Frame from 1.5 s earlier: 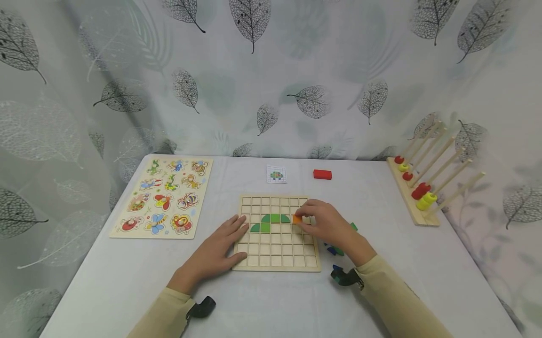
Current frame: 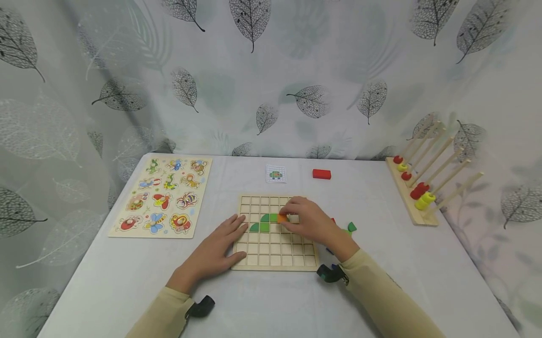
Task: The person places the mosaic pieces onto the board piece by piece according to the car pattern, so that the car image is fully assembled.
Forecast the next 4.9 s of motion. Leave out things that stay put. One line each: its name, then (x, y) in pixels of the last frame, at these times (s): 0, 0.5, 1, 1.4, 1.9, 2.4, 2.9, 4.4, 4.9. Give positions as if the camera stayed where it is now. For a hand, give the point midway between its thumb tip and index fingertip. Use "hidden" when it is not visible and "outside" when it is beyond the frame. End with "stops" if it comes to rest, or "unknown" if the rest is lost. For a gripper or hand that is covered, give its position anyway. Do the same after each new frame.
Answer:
right hand: (283, 221) (278, 225) (276, 228) (277, 229) (276, 230) (277, 230) (280, 229) (299, 220) (305, 217)

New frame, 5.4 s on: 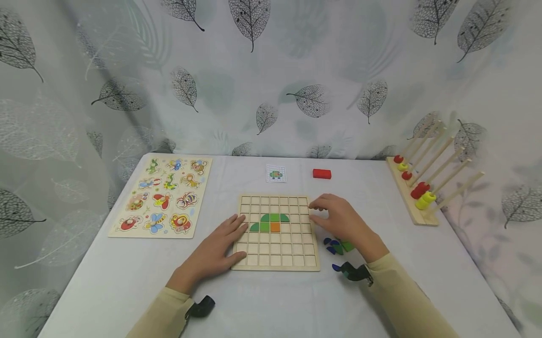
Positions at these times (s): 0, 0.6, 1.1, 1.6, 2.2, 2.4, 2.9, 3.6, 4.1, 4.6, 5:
red quarter-circle mosaic piece: (332, 223) (332, 223) (332, 223) (332, 223) (332, 222) (332, 222) (331, 221) (330, 219) (328, 218) (324, 216) (319, 216)
right hand: (312, 214) (327, 212) (333, 214) (334, 218) (332, 225) (333, 225) (331, 224) (331, 223) (329, 222) (325, 221) (319, 220)

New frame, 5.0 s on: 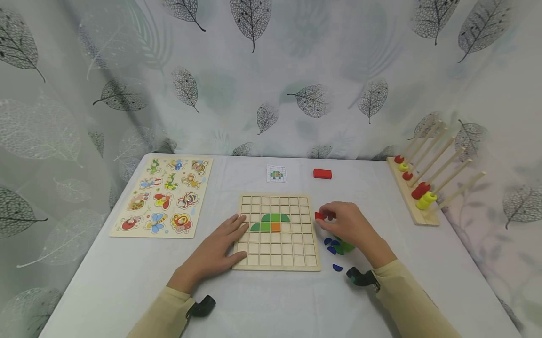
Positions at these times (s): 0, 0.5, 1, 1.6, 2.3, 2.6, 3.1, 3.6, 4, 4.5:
red quarter-circle mosaic piece: (319, 216) (312, 216) (303, 218) (293, 219) (287, 224) stops
right hand: (319, 220) (313, 221) (304, 224) (294, 224) (287, 228) (286, 229) (286, 230) (287, 228) (287, 227) (295, 224)

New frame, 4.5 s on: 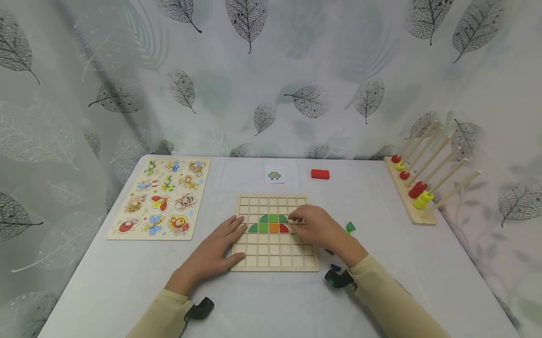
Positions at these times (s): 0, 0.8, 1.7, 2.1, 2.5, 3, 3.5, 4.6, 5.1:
right hand: (293, 224) (311, 216) (334, 211) (342, 212) (347, 215) (351, 227) (353, 229) (352, 226) (347, 220)

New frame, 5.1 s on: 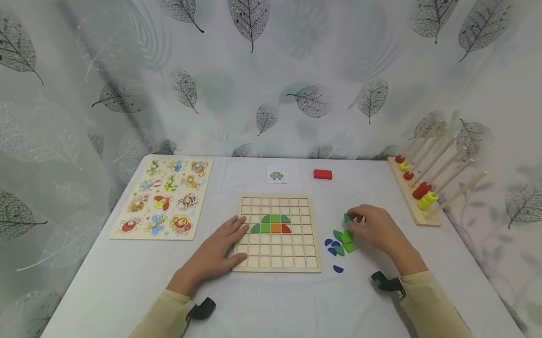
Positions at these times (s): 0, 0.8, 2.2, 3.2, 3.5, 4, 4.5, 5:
green quarter-circle mosaic piece: (348, 218) (335, 216) (308, 221) (296, 227) stops
right hand: (350, 221) (336, 219) (309, 224) (298, 230) (298, 231) (298, 231) (301, 228) (322, 212)

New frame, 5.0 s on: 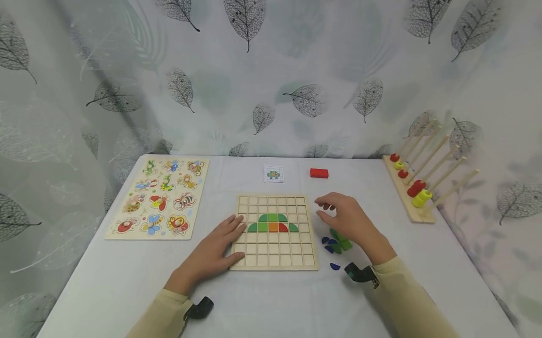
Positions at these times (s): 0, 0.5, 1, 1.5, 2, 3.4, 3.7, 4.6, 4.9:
green quarter-circle mosaic piece: (334, 233) (334, 233) (334, 233) (335, 231) (331, 227) (321, 221) (317, 220) (303, 219) (297, 220)
right hand: (319, 210) (336, 210) (338, 221) (333, 234) (329, 230) (323, 224) (318, 224) (304, 223) (298, 225)

